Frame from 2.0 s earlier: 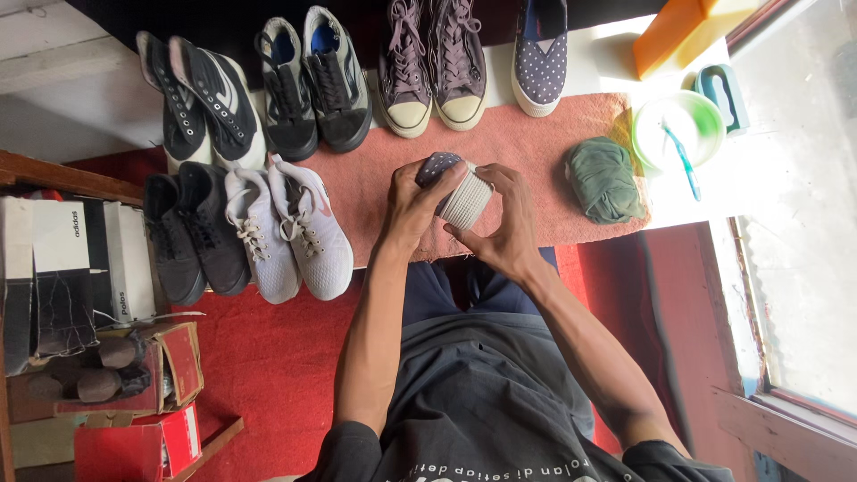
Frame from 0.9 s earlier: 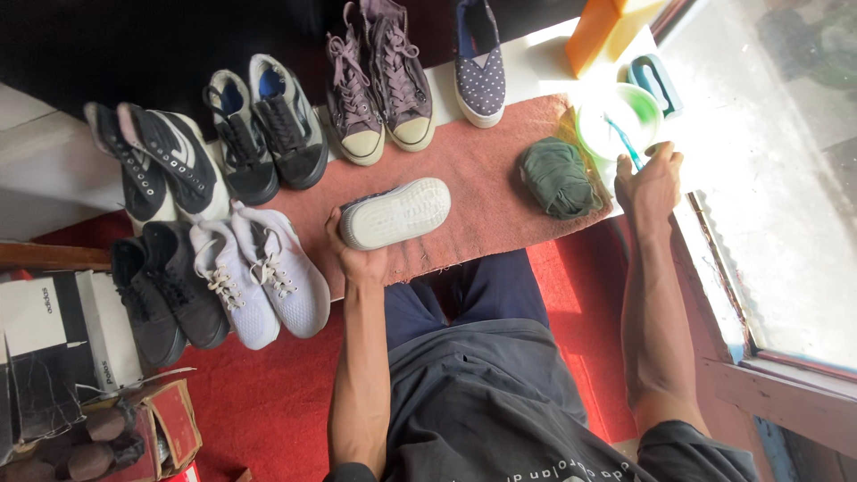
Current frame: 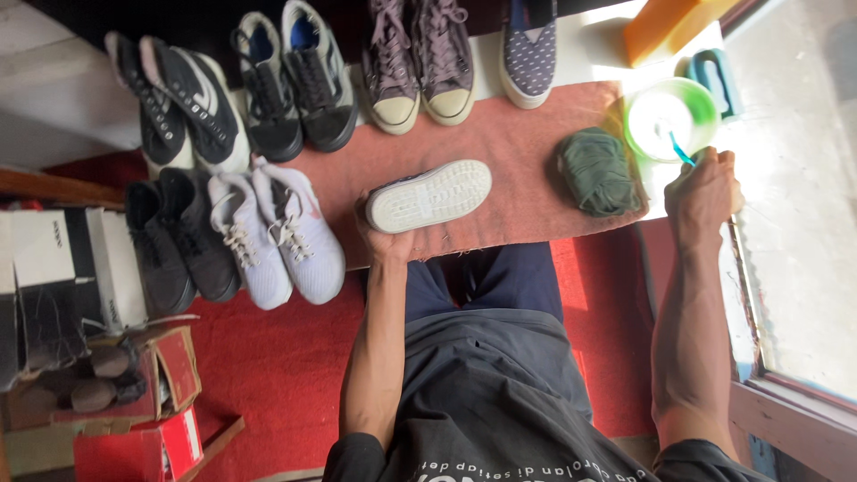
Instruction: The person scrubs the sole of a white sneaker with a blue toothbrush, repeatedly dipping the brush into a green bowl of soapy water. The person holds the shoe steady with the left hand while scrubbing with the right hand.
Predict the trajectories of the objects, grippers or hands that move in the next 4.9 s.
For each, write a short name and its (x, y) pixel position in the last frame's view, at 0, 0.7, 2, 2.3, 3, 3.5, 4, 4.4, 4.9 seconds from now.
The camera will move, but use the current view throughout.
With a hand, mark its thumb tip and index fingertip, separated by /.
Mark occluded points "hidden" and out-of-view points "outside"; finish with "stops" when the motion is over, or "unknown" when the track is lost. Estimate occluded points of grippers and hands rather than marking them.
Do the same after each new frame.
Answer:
blue toothbrush: (680, 153) (692, 132) (669, 154) (492, 196) (474, 194) (492, 178) (480, 185) (489, 173) (471, 189)
left hand: (364, 193)/(383, 183) (369, 207)/(382, 198) (378, 201)/(400, 189) (384, 202)/(397, 190) (383, 198)/(398, 189) stops
right hand: (694, 170)/(694, 168) (699, 169)/(700, 164) (674, 187)/(660, 189) (512, 215)/(511, 225) (492, 218)/(495, 217) (512, 199)/(515, 207) (501, 203)/(505, 217) (508, 195)/(514, 208) (493, 209)/(500, 217)

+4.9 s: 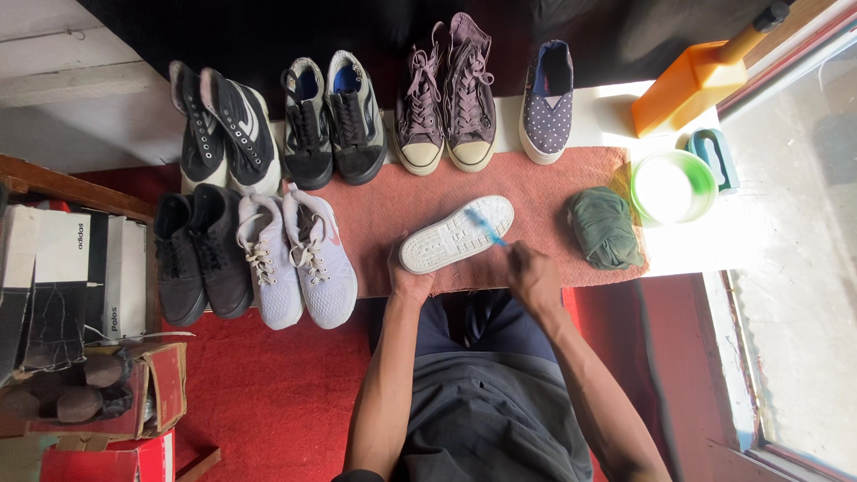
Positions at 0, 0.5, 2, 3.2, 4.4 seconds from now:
blue toothbrush: (490, 232) (509, 233) (506, 234) (676, 205) (483, 240)
right hand: (507, 253)/(513, 260) (525, 255)/(530, 264) (523, 258)/(526, 263) (689, 208)/(697, 216) (501, 267)/(504, 266)

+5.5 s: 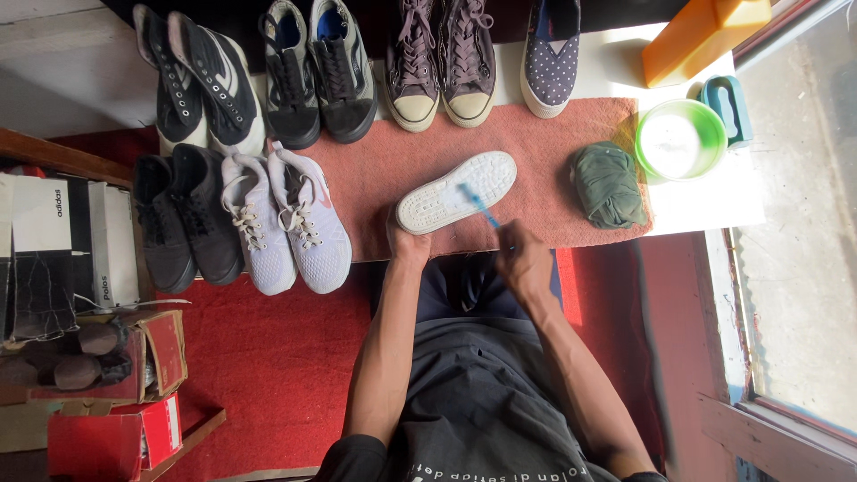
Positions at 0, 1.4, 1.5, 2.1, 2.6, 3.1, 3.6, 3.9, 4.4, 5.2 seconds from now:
blue toothbrush: (483, 210) (477, 209) (499, 196) (479, 210) (483, 213) (483, 209) (484, 211) (481, 213) (480, 214) (502, 197)
right hand: (502, 236)/(504, 239) (503, 234)/(506, 237) (514, 224)/(517, 228) (499, 235)/(501, 239) (494, 236)/(498, 240) (493, 235)/(497, 239) (493, 239)/(496, 243) (490, 240)/(494, 245) (492, 243)/(494, 248) (514, 222)/(515, 225)

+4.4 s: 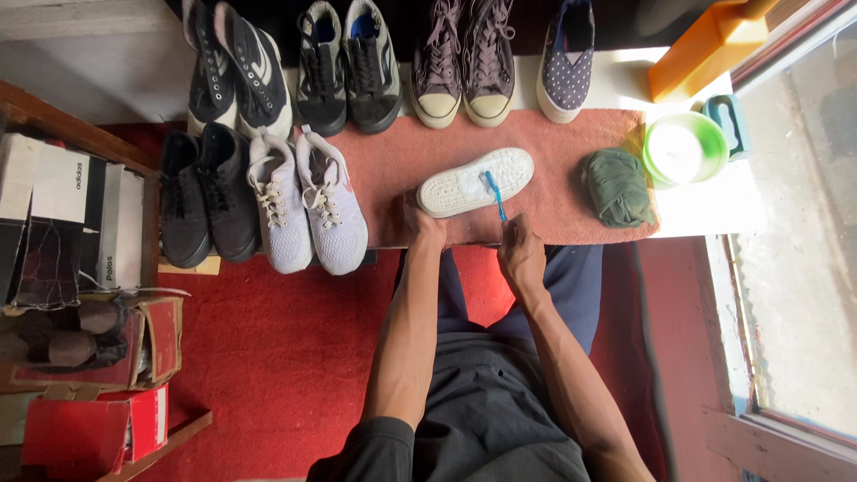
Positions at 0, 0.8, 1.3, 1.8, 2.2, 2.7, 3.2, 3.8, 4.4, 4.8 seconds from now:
blue toothbrush: (497, 197) (519, 180) (533, 174) (515, 180) (535, 170) (513, 183) (530, 175) (525, 176) (531, 177) (514, 183)
right hand: (507, 224)/(509, 231) (530, 203)/(529, 209) (544, 193)/(546, 202) (532, 199)/(531, 205) (547, 191)/(545, 202) (529, 204)/(532, 214) (536, 200)/(532, 213) (539, 199)/(540, 209) (540, 200)/(536, 213) (529, 205)/(528, 216)

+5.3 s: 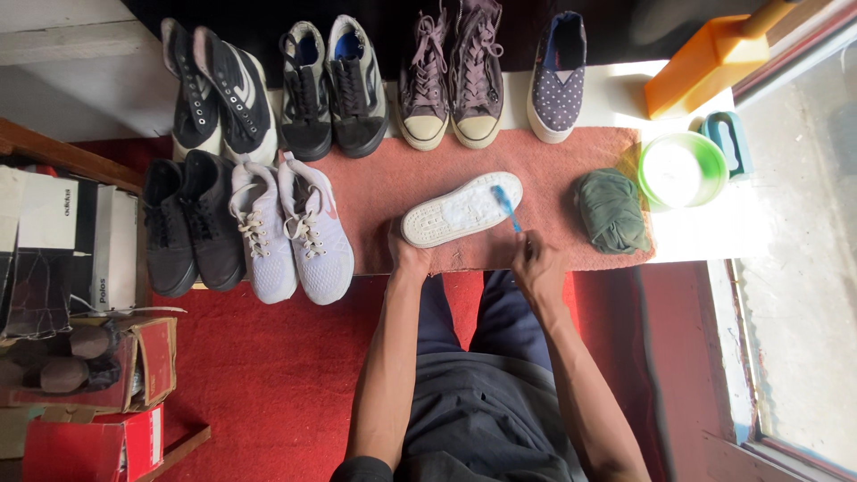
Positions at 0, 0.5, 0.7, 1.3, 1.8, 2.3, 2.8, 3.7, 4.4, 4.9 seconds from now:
blue toothbrush: (510, 212) (517, 209) (496, 219) (492, 221) (521, 203) (506, 219) (503, 214) (511, 205) (503, 200) (502, 207)
left hand: (403, 208)/(413, 203) (407, 208)/(417, 203) (409, 209)/(417, 204) (405, 207)/(416, 202) (407, 207)/(415, 200) (406, 208)/(415, 201) (405, 210)/(414, 203) (408, 210)/(415, 203) (409, 210)/(416, 203) (417, 205)/(435, 196)
right hand: (523, 235)/(522, 244) (528, 233)/(526, 244) (510, 242)/(509, 252) (504, 242)/(504, 251) (532, 226)/(530, 236) (522, 240)/(522, 253) (516, 240)/(517, 250) (525, 227)/(524, 239) (521, 223)/(523, 234) (518, 229)/(518, 245)

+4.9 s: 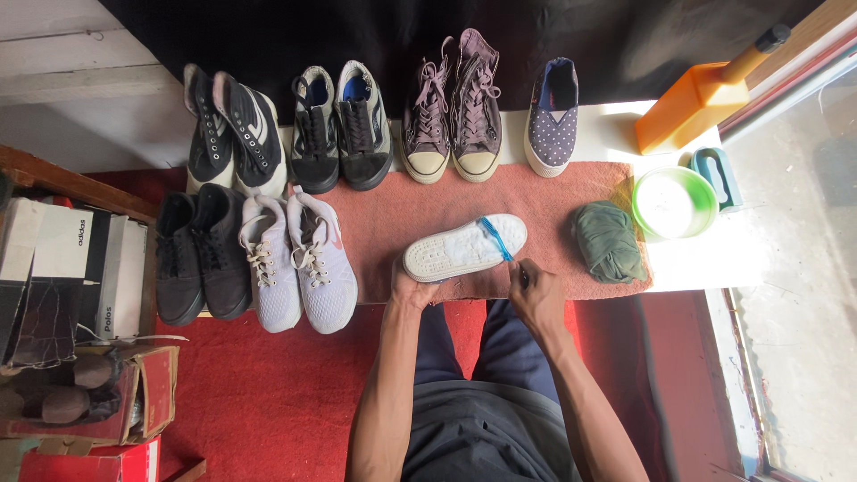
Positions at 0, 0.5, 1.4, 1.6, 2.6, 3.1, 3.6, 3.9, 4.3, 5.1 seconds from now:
blue toothbrush: (499, 242) (513, 244) (517, 247) (507, 250) (513, 247) (501, 255) (493, 259) (493, 259) (514, 248) (504, 254)
left hand: (418, 240)/(435, 231) (407, 240)/(422, 233) (404, 249)/(425, 242) (415, 247)/(419, 248) (405, 247)/(414, 250) stops
right hand: (515, 264)/(516, 279) (526, 268)/(527, 278) (525, 273)/(525, 282) (519, 274)/(522, 284) (524, 273)/(526, 288) (515, 277)/(520, 294) (506, 281)/(510, 295) (511, 280)/(514, 293) (526, 273)/(529, 287) (519, 278)/(519, 287)

